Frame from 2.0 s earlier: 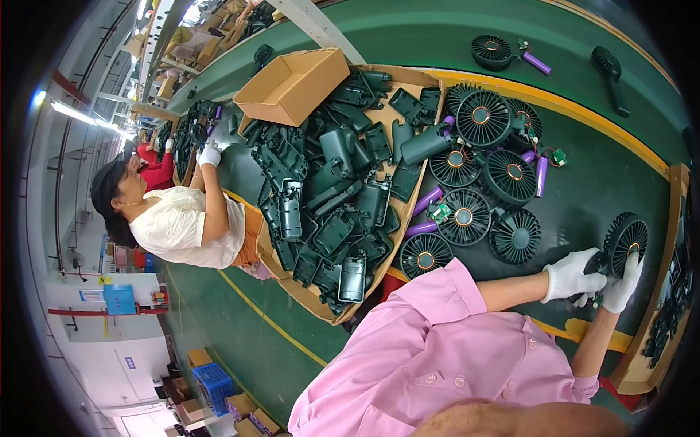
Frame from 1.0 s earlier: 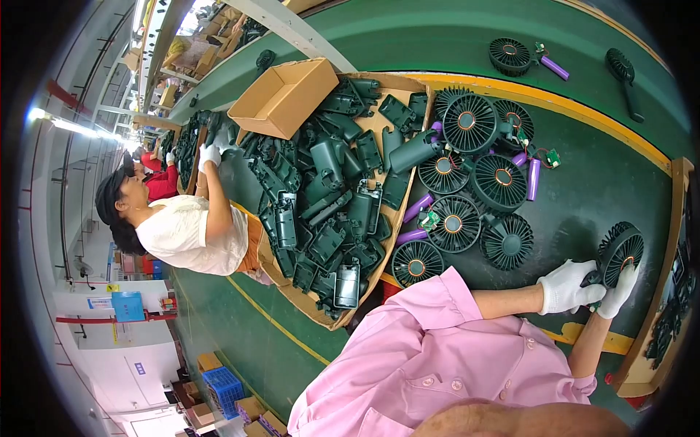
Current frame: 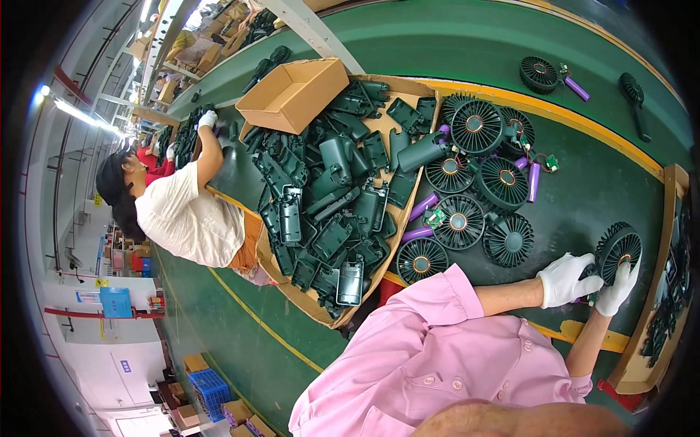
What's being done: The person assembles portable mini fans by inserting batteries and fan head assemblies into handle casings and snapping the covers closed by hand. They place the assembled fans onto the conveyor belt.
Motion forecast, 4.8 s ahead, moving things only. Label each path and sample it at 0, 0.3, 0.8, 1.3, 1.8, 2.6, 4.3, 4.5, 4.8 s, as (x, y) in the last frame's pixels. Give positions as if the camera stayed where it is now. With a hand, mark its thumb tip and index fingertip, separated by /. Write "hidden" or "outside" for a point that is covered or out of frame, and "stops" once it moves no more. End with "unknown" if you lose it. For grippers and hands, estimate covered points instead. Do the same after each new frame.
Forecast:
dark green round fan head: (618, 252) (621, 258) (619, 258) (621, 256) (602, 244) (589, 211) (601, 226) (600, 225) (597, 230)
dark green open handle casing: (588, 275) (589, 280) (589, 282) (590, 281) (577, 277) (557, 271) (569, 287) stops
left hand: (598, 283)/(588, 272) (598, 291)/(591, 275) (598, 293)/(593, 289) (600, 291)/(596, 287) (587, 282)/(580, 286) (575, 248)/(577, 252) (594, 253)/(593, 266) (594, 253)/(592, 269) (589, 253)/(588, 271)
right hand: (626, 261)/(630, 240) (629, 267)/(634, 237) (626, 268)/(637, 231) (629, 265)/(635, 232) (604, 251)/(615, 223) (582, 274)/(570, 282) (595, 288)/(593, 275) (593, 284)/(593, 268) (587, 278)/(590, 264)

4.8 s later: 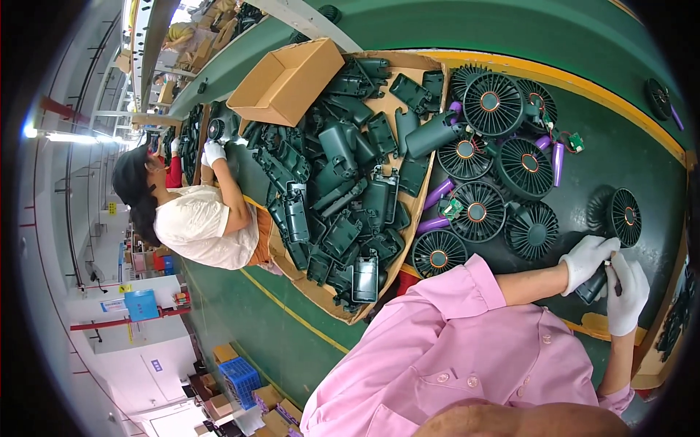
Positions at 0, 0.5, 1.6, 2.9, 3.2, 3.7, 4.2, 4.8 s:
dark green round fan head: (622, 217) (621, 214) (625, 220) (626, 223) (627, 218) (618, 203) (611, 203) (614, 207)
dark green open handle casing: (593, 283) (588, 274) (592, 273) (593, 281) (595, 279) (596, 273) (593, 271) (589, 269)
purple cylindrical battery: hidden hidden hidden hidden hidden (616, 280) (601, 267) (585, 276)
left hand: (614, 243)/(612, 261) (607, 232)/(609, 263) (604, 214)/(610, 265) (606, 282)/(614, 264) (620, 258)/(620, 264) (614, 242)/(613, 246) (604, 254)/(607, 249) (609, 246)/(609, 247)
right hand: (611, 270)/(614, 256) (614, 266)/(619, 249) (613, 270)/(619, 255) (613, 276)/(620, 247) (620, 267)/(634, 237) (616, 291)/(625, 269) (586, 285)/(592, 274) (578, 300)/(594, 292)

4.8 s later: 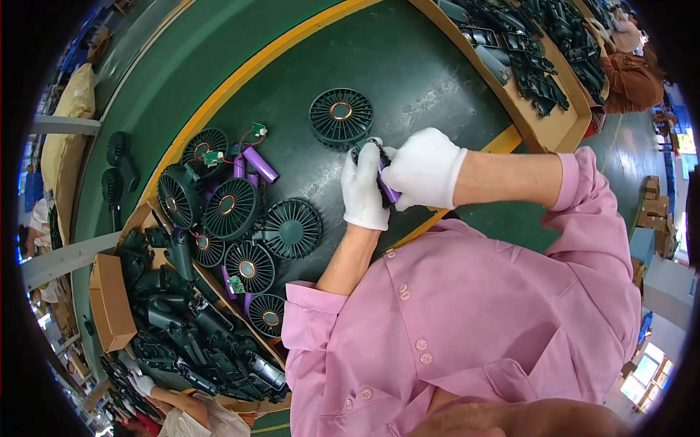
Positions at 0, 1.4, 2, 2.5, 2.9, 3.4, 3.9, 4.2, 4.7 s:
purple cylindrical battery: (387, 185) (386, 192) (379, 191) (380, 185) (368, 182) (375, 171) (381, 172) (383, 168) hidden
dark green handle cover: hidden hidden hidden hidden (482, 55) (477, 38) (386, 142) (390, 139) (385, 160)
left hand: (371, 145)/(378, 141) (367, 144)/(372, 141) (364, 146)/(374, 143) (362, 143)/(376, 143) (351, 145)/(364, 143) (320, 140)/(369, 136) (321, 143)/(372, 128) (322, 141)/(368, 121) (328, 144)/(384, 128)
right hand: (406, 203)/(411, 181) (393, 193)/(394, 186) (400, 200)/(407, 184) (405, 193)/(418, 190) (484, 61)/(483, 57) (484, 47)/(477, 30) (405, 158)/(395, 137) (402, 174)/(395, 128) (402, 189)/(375, 127)

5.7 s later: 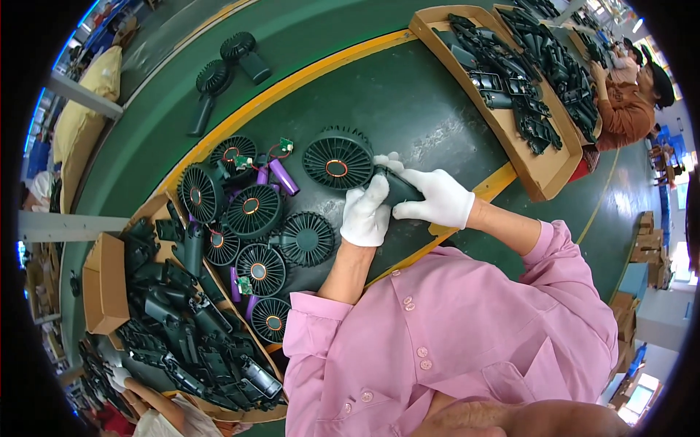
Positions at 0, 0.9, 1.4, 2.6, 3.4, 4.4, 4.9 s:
dark green round fan head: (338, 160) (337, 172) (318, 159) (362, 140) (375, 138) (374, 145) (347, 165)
dark green handle cover: (399, 188) (396, 192) (381, 188) (406, 181) (405, 195) (406, 202) (400, 192)
left hand: (379, 181)/(380, 158) (383, 200)/(390, 173) (351, 177)/(364, 161) (402, 179)/(390, 157) (411, 183)/(400, 168) (402, 182)/(402, 177) (384, 188)/(386, 165)
right hand: (397, 211)/(401, 190) (384, 219)/(403, 191) (397, 213)/(386, 170) (421, 210)/(399, 152) (413, 237)/(405, 168) (414, 242)/(402, 176) (392, 217)/(383, 170)

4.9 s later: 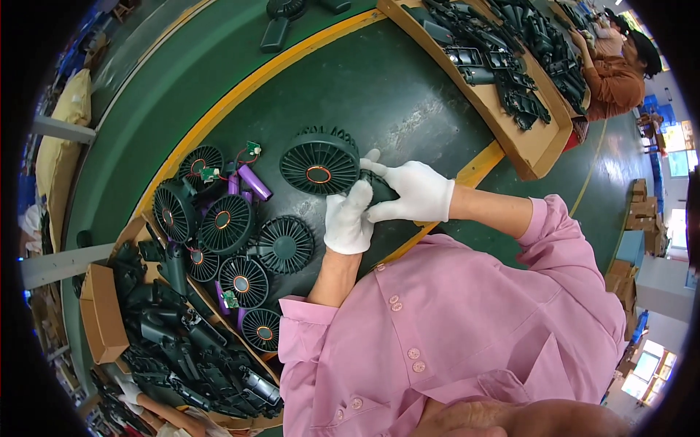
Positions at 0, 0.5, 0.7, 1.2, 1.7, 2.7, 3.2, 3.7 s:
dark green round fan head: (319, 163) (315, 171) (305, 172) (293, 165) (323, 137) (334, 147) (343, 146) (355, 144)
dark green open handle casing: (375, 190) (374, 194) (365, 195) (355, 193) (371, 184) (386, 190) (382, 207) (386, 206)
purple cylindrical battery: hidden hidden hidden hidden hidden (390, 195) (383, 209) (389, 211)
dark green handle cover: (380, 186) (377, 190) (369, 191) (359, 187) (379, 180) (399, 159) (395, 124) (395, 124)
left hand: (360, 184)/(362, 158) (359, 192)/(357, 165) (355, 188)/(346, 161) (336, 174)/(341, 159) (346, 161)/(360, 152) (390, 196)/(381, 162) (391, 202)/(385, 178) (392, 191)/(381, 183)
right hand: (372, 213)/(360, 162) (365, 217)/(353, 171) (359, 213)/(347, 172) (358, 211)/(354, 166) (388, 198)/(372, 150) (421, 178)/(396, 132) (389, 185)/(365, 181) (397, 197)/(366, 186)

